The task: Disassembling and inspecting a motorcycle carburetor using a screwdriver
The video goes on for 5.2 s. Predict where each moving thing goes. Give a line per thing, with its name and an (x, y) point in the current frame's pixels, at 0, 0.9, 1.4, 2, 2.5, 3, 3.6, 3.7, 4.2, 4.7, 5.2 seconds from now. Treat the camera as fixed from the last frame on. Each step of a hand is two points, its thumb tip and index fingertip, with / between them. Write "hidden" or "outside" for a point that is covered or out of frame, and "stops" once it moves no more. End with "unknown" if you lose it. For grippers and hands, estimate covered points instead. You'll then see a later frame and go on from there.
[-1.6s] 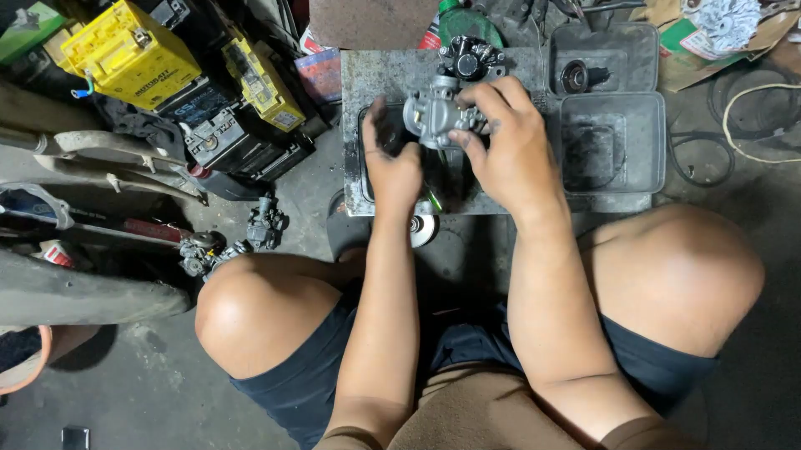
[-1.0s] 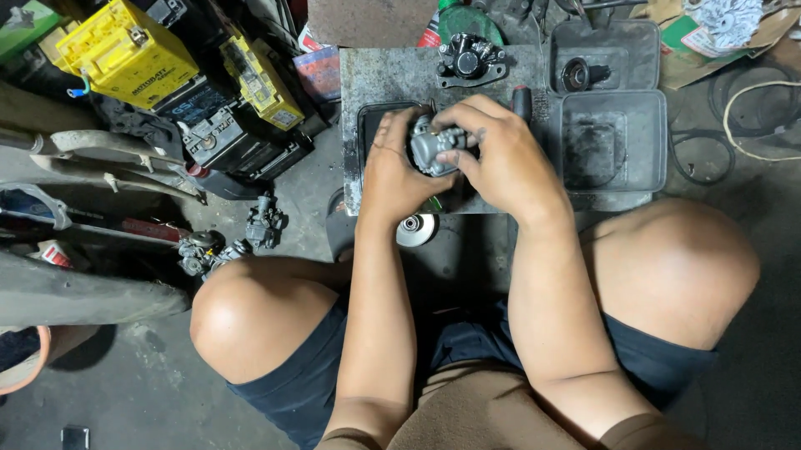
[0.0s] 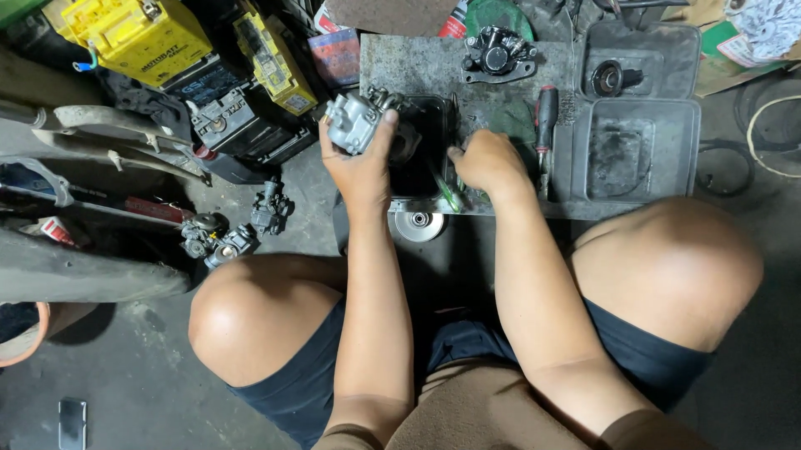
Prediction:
silver carburetor body: (368, 122) (389, 123) (418, 131) (442, 134) (459, 144) (450, 143) (445, 143) (446, 143) (440, 149) (436, 145) (432, 145)
red and black screwdriver: (546, 135) (549, 113) (548, 117) (573, 84) (661, 108) (606, 103) (573, 106) (572, 105) (550, 137) (535, 136) (537, 137)
silver carburetor float bowl: (353, 124) (374, 125) (407, 133) (432, 136) (451, 146) (445, 144) (441, 144) (442, 144) (437, 150) (432, 146) (428, 146)
left hand: (398, 119)/(350, 107) (420, 127)/(369, 109) (461, 163)/(400, 108) (477, 165)/(427, 113) (491, 179)/(450, 120) (486, 177)/(442, 118) (482, 179)/(440, 118) (482, 180)/(441, 120) (474, 183)/(435, 123) (474, 176)/(431, 119) (475, 175)/(426, 119)
right hand: (458, 153)/(472, 156) (531, 129)/(560, 114) (540, 146)/(561, 127) (532, 94)/(542, 87) (589, 107)/(555, 75) (540, 106)/(517, 79) (548, 108)/(521, 76) (547, 106)/(519, 80) (511, 123)/(478, 101) (500, 123)/(475, 94) (472, 137)/(459, 107)

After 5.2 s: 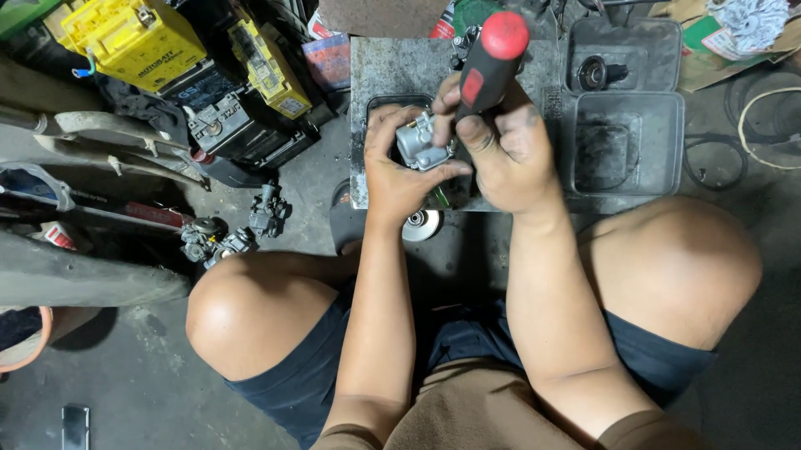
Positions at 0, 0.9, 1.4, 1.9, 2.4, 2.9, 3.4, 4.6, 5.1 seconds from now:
silver carburetor body: (425, 141) (431, 134) (434, 135) (444, 137) (452, 142) (454, 143) (454, 141) (456, 144) (468, 145)
red and black screwdriver: (479, 85) (521, 85) (523, 85) (525, 92) (556, 128) (584, 133) (594, 129) (593, 134) (599, 142)
silver carburetor float bowl: (422, 143) (426, 135) (431, 137) (441, 138) (449, 145) (452, 147) (451, 145) (453, 147) (466, 149)
left hand: (467, 170)/(419, 116) (469, 157)/(420, 111) (474, 161)/(427, 111) (480, 163)/(435, 112) (491, 168)/(447, 117) (498, 176)/(451, 122) (500, 179)/(450, 119) (500, 181)/(455, 122) (513, 186)/(464, 123)
right hand: (459, 127)/(447, 99) (472, 110)/(476, 93) (472, 114)/(480, 103) (472, 110)/(503, 53) (635, 128)/(587, 88) (717, 117)/(627, 105) (722, 109)/(630, 103) (707, 114)/(613, 112) (708, 127)/(663, 102)

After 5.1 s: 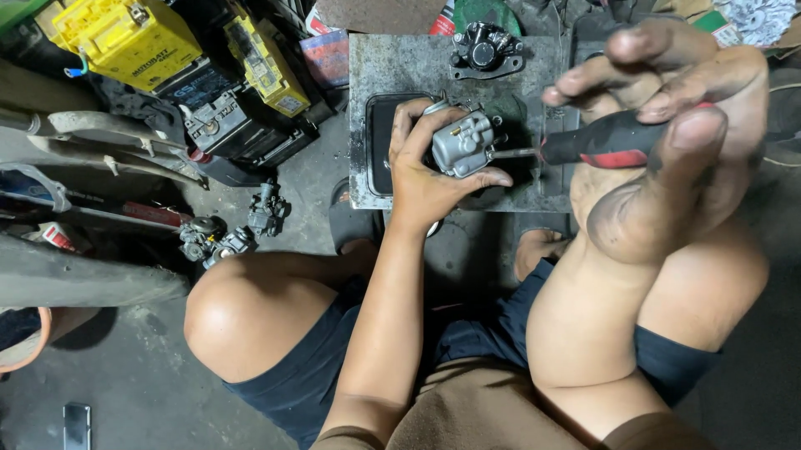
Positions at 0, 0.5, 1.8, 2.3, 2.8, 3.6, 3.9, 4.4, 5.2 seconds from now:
silver carburetor body: (464, 141) (478, 145) (480, 150) (482, 147) (475, 143) (473, 143) (473, 143) (472, 143) (467, 139)
red and black screwdriver: (598, 143) (627, 148) (628, 161) (624, 139) (621, 133) (607, 133) (597, 136) (607, 128) (593, 113)
silver carburetor float bowl: (463, 145) (478, 148) (480, 154) (482, 150) (474, 147) (472, 146) (472, 146) (471, 146) (467, 142)
left hand: (511, 183)/(460, 118) (522, 185)/(476, 121) (521, 191)/(479, 129) (524, 190)/(483, 123) (518, 185)/(475, 121) (516, 183)/(473, 122) (515, 181)/(472, 121) (515, 182)/(472, 120) (510, 178)/(466, 117)
right hand: (714, 129)/(667, 100) outside/(687, 128) (696, 129)/(664, 146) (756, 128)/(657, 83) (664, 159)/(704, 64) (724, 152)/(649, 79) (723, 120)/(598, 113) (708, 147)/(658, 54) (654, 143)/(629, 64)

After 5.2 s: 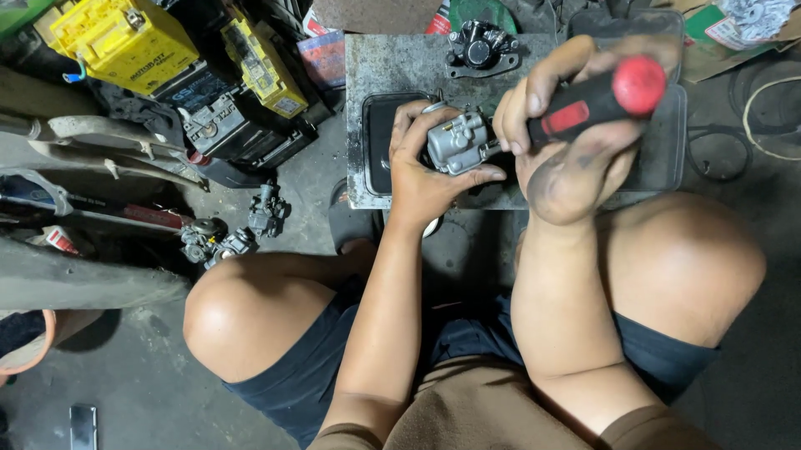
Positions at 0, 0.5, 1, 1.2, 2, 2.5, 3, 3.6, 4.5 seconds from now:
silver carburetor body: (457, 140) (455, 140) (453, 138) (452, 138) (448, 138) (448, 137) (444, 136) (440, 134) (432, 133)
red and black screwdriver: (569, 112) (577, 107) (567, 100) (562, 106) (559, 99) (544, 98) (549, 94) (518, 104) (562, 79)
silver carburetor float bowl: (457, 143) (454, 142) (452, 141) (451, 140) (447, 140) (447, 140) (443, 139) (437, 137) (428, 134)
left hand: (501, 178)/(456, 118) (499, 175)/(453, 116) (499, 175)/(450, 116) (496, 174)/(447, 114) (492, 174)/(444, 115) (493, 174)/(445, 115) (491, 171)/(443, 114) (485, 169)/(435, 113) (473, 162)/(421, 111)
right hand: (628, 141)/(604, 64) (661, 123)/(571, 62) (603, 122)/(596, 60) (657, 128)/(549, 43) (576, 126)/(586, 49) (618, 104)/(526, 62) (547, 122)/(577, 22) (587, 126)/(510, 24) (494, 97)/(521, 50)

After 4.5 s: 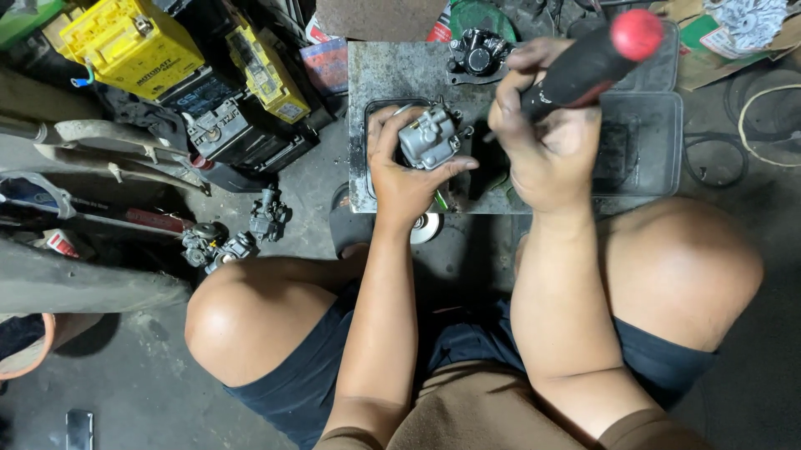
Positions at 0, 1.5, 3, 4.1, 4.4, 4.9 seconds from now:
silver carburetor body: (433, 138) (391, 129) (427, 139) (428, 149) (422, 144) (371, 140)
red and black screwdriver: (561, 85) (481, 90) (477, 154) stops
silver carburetor float bowl: (429, 139) (386, 130) (423, 141) (447, 133) (492, 100) (470, 91)
left hand: (474, 166)/(422, 116) (436, 137)/(372, 107) (472, 165)/(418, 118) (458, 146)/(410, 105) (460, 156)/(416, 125) (408, 135)/(354, 117)
right hand: (494, 103)/(520, 57) (469, 125)/(479, 126) (497, 116)/(486, 83) (442, 147)/(465, 111) (509, 97)/(519, 75) (475, 91)/(487, 77)

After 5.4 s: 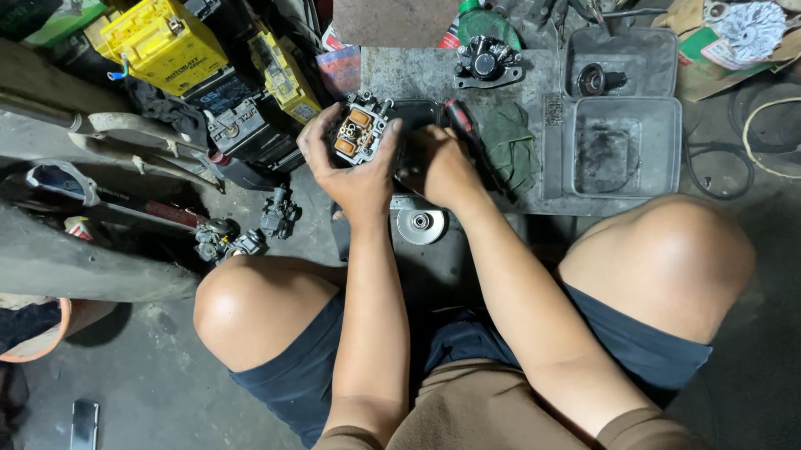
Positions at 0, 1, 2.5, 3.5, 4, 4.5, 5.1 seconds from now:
silver carburetor body: (359, 132) (395, 138) (445, 140) (402, 114) (423, 154) (437, 173) (442, 174)
left hand: (404, 121)/(340, 108) (440, 149)/(377, 109) (463, 188)/(440, 99) (363, 137)/(402, 116) (362, 136)/(423, 119) (370, 145)/(422, 145) (376, 133)/(446, 138)
right hand: (398, 175)/(409, 131) (459, 119)/(465, 94) (476, 136)/(478, 131) (414, 154)/(418, 145) (468, 127)/(462, 106) (440, 182)/(433, 154) (440, 197)/(433, 145)

